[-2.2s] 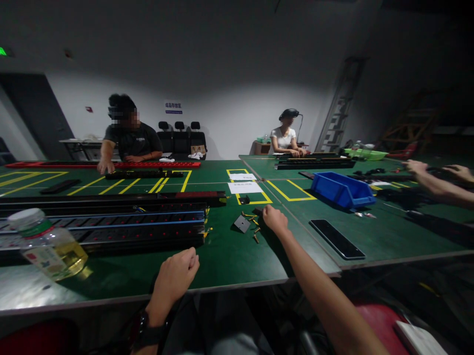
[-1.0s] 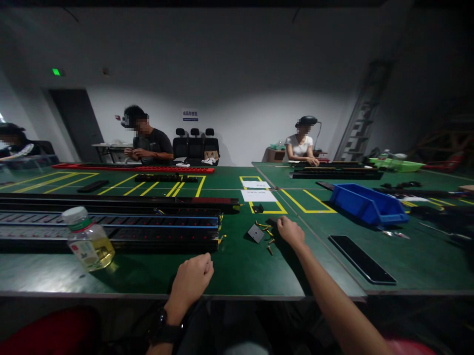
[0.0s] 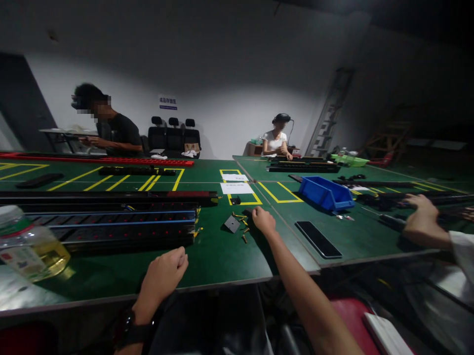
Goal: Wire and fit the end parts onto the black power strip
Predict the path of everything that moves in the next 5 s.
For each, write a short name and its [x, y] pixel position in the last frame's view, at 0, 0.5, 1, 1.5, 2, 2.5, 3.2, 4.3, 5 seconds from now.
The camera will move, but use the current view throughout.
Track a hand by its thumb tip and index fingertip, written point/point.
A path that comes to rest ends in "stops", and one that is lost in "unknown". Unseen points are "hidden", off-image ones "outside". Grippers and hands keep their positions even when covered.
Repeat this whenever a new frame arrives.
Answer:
small brass wire connector: [245, 239] [245, 239] [245, 239] [245, 239] [245, 239] [245, 239] hidden hidden [198, 232]
left hand: [183, 257]/[179, 268] [183, 257]/[178, 268] [184, 258]/[180, 269] [183, 257]/[178, 267] [184, 256]/[180, 267] [190, 249]/[187, 260] [246, 236]/[244, 236] [193, 225]/[193, 228] [192, 227]/[193, 230]
right hand: [255, 211]/[255, 213] [254, 210]/[255, 213] [254, 211]/[254, 213] [254, 211]/[254, 213] [254, 211]/[253, 213] [253, 211]/[253, 213] [252, 211]/[252, 213] [227, 216]/[225, 213] [206, 229]/[203, 227]

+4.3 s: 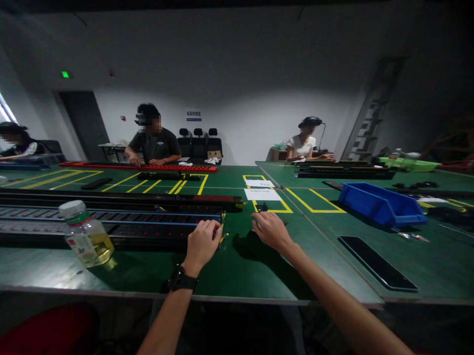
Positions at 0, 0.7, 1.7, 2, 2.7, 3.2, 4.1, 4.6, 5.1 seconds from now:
left hand: [219, 229]/[219, 232] [218, 230]/[218, 234] [223, 239]/[224, 235] stops
right hand: [254, 222]/[251, 219] [231, 234]/[229, 231] [232, 237]/[227, 236] [233, 238]/[227, 236] [234, 238]/[227, 234] [239, 230]/[234, 227] [281, 218]/[283, 220] [288, 208]/[287, 206] [286, 212]/[284, 209]

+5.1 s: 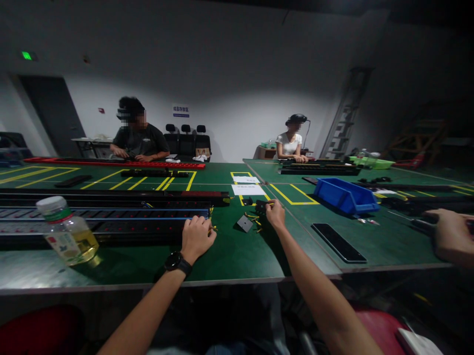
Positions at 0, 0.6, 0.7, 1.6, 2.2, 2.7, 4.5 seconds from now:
black terminal block with yellow-green wires: [261, 206] [258, 207] [258, 207] [251, 211] [246, 217] [261, 204] hidden
right hand: [268, 205]/[267, 203] [264, 207]/[263, 204] [264, 207]/[262, 205] [251, 206]/[251, 212] [237, 223]/[238, 213] [255, 202]/[260, 197] unknown

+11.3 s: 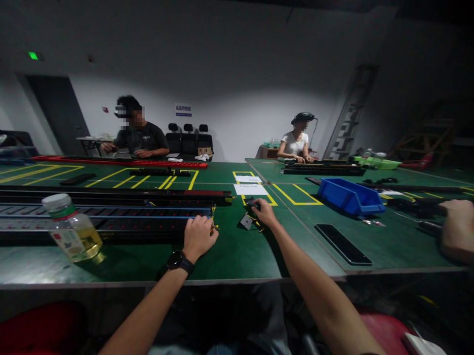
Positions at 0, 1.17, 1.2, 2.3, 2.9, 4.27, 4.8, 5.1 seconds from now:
black terminal block with yellow-green wires: [254, 204] [257, 205] [257, 205] [257, 206] [257, 206] [258, 206] [247, 215] [242, 219]
right hand: [254, 206]/[252, 203] [257, 210]/[257, 205] [257, 210]/[257, 205] [256, 211]/[257, 206] [257, 211]/[257, 207] [255, 209]/[259, 204] [238, 221]/[240, 213] [235, 227]/[238, 217]

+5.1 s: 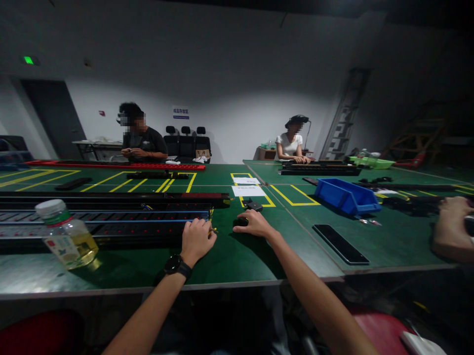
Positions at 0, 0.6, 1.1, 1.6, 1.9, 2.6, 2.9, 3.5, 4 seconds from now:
gray square end cap: [241, 224] [242, 220] [242, 220] [243, 220] [243, 219] [248, 212] [258, 210] [255, 211] [243, 203]
black terminal block with yellow-green wires: [241, 221] [241, 216] [242, 215] [243, 216] [243, 216] [247, 209] [258, 205] [255, 207] [242, 199]
right hand: [234, 229]/[237, 219] [233, 222]/[238, 215] [234, 222]/[238, 215] [234, 221]/[237, 215] [234, 221]/[237, 216] [247, 201]/[245, 206] [264, 199]/[257, 202] [261, 200]/[255, 203] [243, 192]/[241, 196]

